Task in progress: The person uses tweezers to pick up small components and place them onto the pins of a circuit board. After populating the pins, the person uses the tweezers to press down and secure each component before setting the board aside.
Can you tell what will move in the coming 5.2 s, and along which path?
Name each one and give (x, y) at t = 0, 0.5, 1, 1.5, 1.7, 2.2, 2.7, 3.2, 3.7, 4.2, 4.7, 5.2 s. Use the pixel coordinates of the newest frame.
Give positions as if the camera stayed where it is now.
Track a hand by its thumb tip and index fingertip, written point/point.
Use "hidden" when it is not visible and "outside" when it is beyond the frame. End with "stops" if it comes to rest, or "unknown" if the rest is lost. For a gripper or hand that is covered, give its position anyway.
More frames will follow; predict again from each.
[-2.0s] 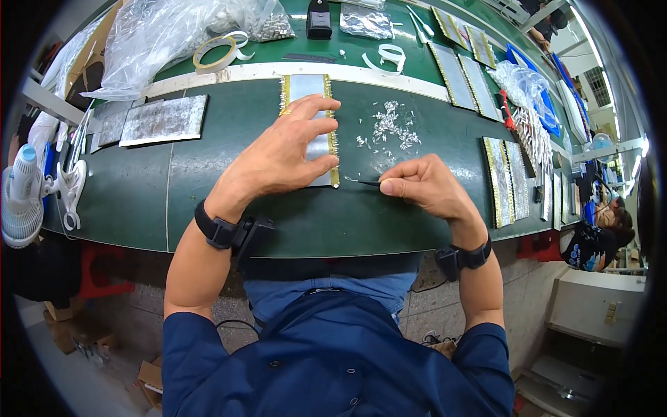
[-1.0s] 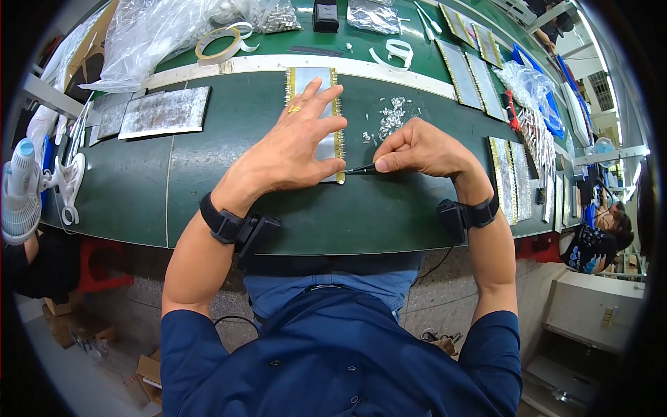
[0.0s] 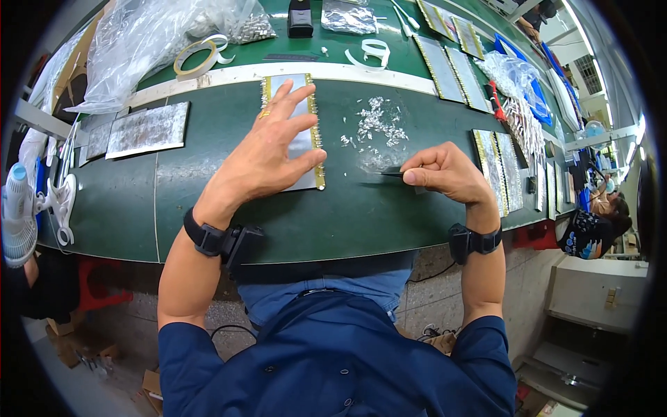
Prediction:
black tweezers: (398, 174) (404, 158) (408, 156) (407, 158) (407, 157) (406, 158) (407, 157) (376, 186) (348, 179) (346, 179) (350, 171) (346, 176)
tiny white component: hidden hidden hidden hidden hidden hidden (386, 148) (350, 184) (324, 181) (322, 180) (328, 173) (323, 178)
left hand: (316, 158)/(312, 126) (311, 145)/(300, 124) (313, 146)/(302, 124) (313, 147)/(305, 123) (313, 147)/(305, 122) (313, 147)/(305, 122) (314, 148)/(306, 125) (314, 162)/(311, 130) (310, 171)/(312, 136) (315, 175)/(317, 140) (312, 155)/(311, 126) (310, 145)/(309, 119)
right hand: (402, 180)/(400, 179) (408, 163)/(409, 164) (412, 161)/(416, 157) (411, 163)/(414, 158) (411, 163)/(414, 158) (412, 164)/(413, 158) (412, 162)/(413, 157) (388, 188)/(389, 182) (363, 185)/(364, 177) (360, 184)/(362, 176) stops

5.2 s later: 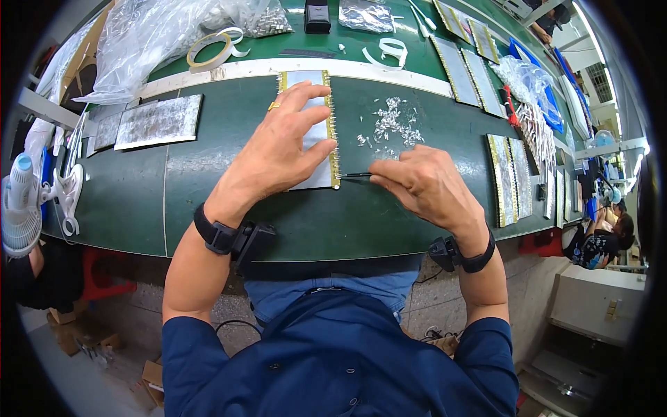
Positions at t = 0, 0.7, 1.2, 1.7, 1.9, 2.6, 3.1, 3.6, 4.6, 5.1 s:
black tweezers: (363, 175) (365, 176) (363, 177) (367, 177) (377, 174) (433, 166) (418, 170) (365, 189) (364, 186) (403, 178)
tiny white component: (340, 176) (343, 174) (342, 174) (347, 174) (356, 169) hidden hidden hidden hidden hidden
left hand: (328, 143)/(327, 116) (330, 145)/(328, 116) (330, 148)/(329, 118) (330, 147)/(329, 117) (328, 148)/(327, 119) (326, 144)/(325, 121) (326, 149)/(324, 123) (327, 167)/(327, 135) (331, 174)/(331, 144) (329, 178)/(329, 148)
right hand: (380, 180)/(378, 173) (378, 182)/(379, 174) (376, 183)/(375, 176) (381, 183)/(381, 176) (389, 183)/(390, 174) (437, 172)/(440, 167) (428, 178)/(430, 170) (383, 198)/(375, 185) (380, 197)/(373, 182) (408, 189)/(411, 174)

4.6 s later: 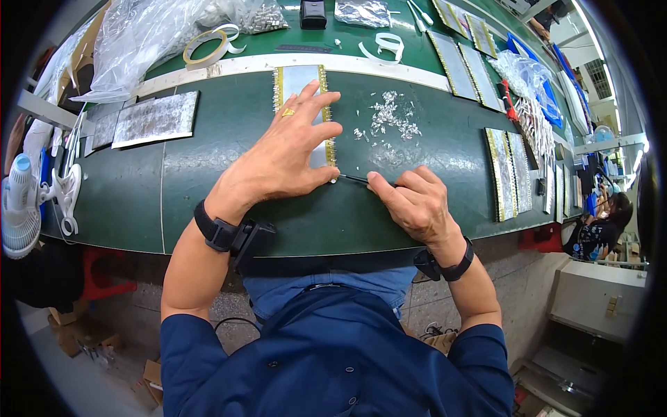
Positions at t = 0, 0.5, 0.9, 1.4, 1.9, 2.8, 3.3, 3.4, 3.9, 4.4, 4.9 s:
black tweezers: (362, 180) (401, 172) (422, 163) (419, 156) (410, 155) stops
left hand: (328, 169)/(328, 138) (327, 173)/(326, 143) (328, 170)/(325, 139) (329, 167)/(329, 133) (330, 165)/(328, 134) (327, 156)/(326, 128) unknown
right hand: (377, 192)/(370, 176) (406, 184)/(409, 168) (423, 170)/(426, 163) (421, 164)/(423, 157) (415, 159)/(417, 151) (410, 166)/(413, 158) stops

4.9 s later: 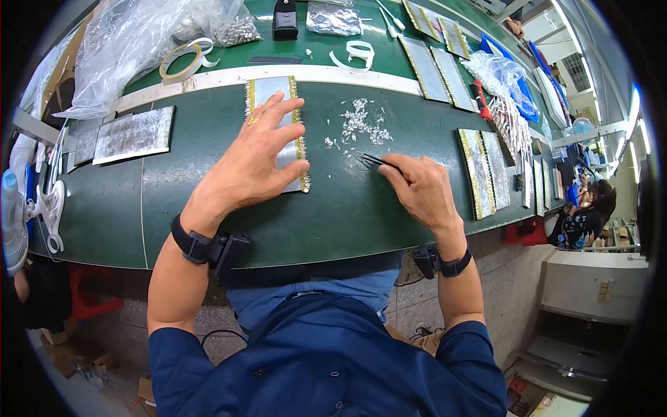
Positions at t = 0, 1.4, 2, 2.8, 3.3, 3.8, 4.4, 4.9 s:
black tweezers: (378, 162) (371, 159) (344, 184) (334, 188) (334, 189) (333, 190) (357, 178) (421, 150)
right hand: (383, 168)/(385, 163) (377, 167)/(380, 161) (359, 192)/(358, 181) (350, 199)/(349, 190) (348, 198)/(348, 189) (348, 199)/(347, 187) (366, 188)/(368, 179) (426, 159)/(429, 152)

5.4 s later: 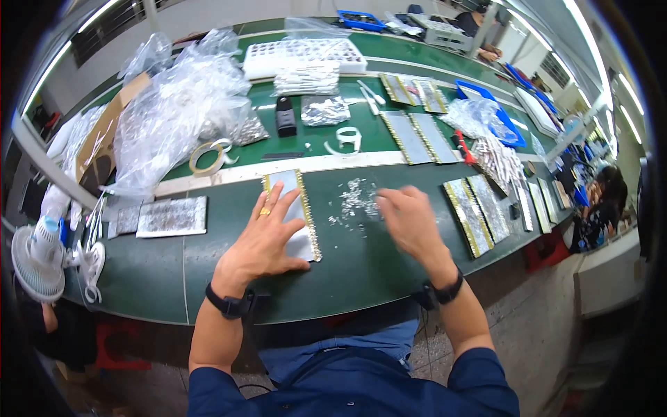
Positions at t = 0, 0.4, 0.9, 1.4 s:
silver board with yellow pin-lined edges: (291, 216) (291, 216) (289, 221) (314, 219)
left hand: (302, 264)/(299, 227) (295, 269)/(289, 238) (285, 265)/(284, 241) (285, 265)/(289, 244)
right hand: (379, 202)/(379, 194) (270, 184)/(275, 181) (263, 172)/(271, 172) (308, 163)/(310, 165)

